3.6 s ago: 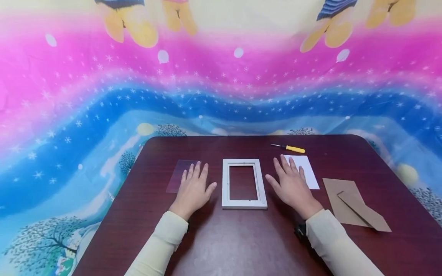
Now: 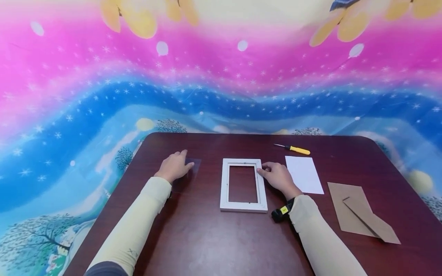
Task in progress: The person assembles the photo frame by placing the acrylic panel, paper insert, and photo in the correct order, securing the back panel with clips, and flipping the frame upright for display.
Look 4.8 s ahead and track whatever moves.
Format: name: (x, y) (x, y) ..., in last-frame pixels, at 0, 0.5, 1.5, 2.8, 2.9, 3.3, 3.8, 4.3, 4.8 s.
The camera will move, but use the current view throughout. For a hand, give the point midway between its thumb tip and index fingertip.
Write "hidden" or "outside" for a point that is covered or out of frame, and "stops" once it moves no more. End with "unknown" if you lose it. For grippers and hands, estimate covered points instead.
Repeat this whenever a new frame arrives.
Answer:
left hand: (191, 158) (188, 158) (188, 168) (189, 166) (189, 166) (186, 160) (178, 156) (174, 159) (172, 168)

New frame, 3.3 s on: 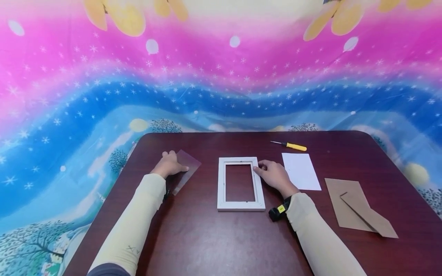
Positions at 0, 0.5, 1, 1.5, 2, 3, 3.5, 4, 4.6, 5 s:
clear acrylic panel: (182, 171) (179, 171) (175, 174) (174, 178) (175, 177) (174, 176) (177, 174) (184, 168) (195, 169) (201, 169)
left hand: (182, 161) (173, 157) (169, 160) (167, 170) (168, 169) (165, 169) (167, 168) (173, 163) (185, 163) (191, 162)

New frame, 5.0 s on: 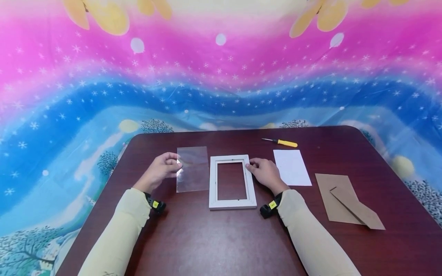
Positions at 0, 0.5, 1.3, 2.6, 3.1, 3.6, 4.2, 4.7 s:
clear acrylic panel: (192, 169) (198, 170) (210, 174) (221, 176) (224, 177) (228, 178) (232, 178) (233, 180)
left hand: (182, 162) (189, 163) (199, 165) (211, 167) (214, 167) (217, 168) stops

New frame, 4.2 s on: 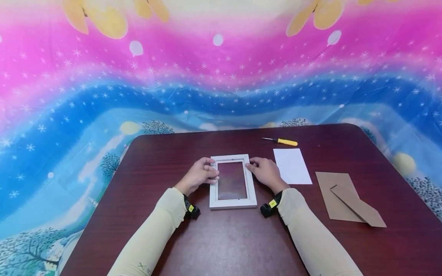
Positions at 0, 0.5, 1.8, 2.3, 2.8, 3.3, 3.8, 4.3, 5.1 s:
left hand: (219, 168) (219, 168) (220, 167) (220, 168) (219, 166) (220, 169) (220, 168) (220, 169) (212, 163)

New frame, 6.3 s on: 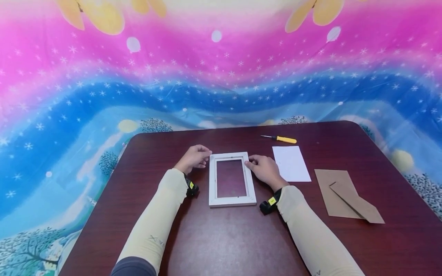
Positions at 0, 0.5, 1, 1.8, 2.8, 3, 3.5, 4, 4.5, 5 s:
right hand: (248, 161) (248, 161) (248, 161) (249, 160) (257, 161) (263, 158) (276, 152) (286, 150) (294, 147) (301, 149)

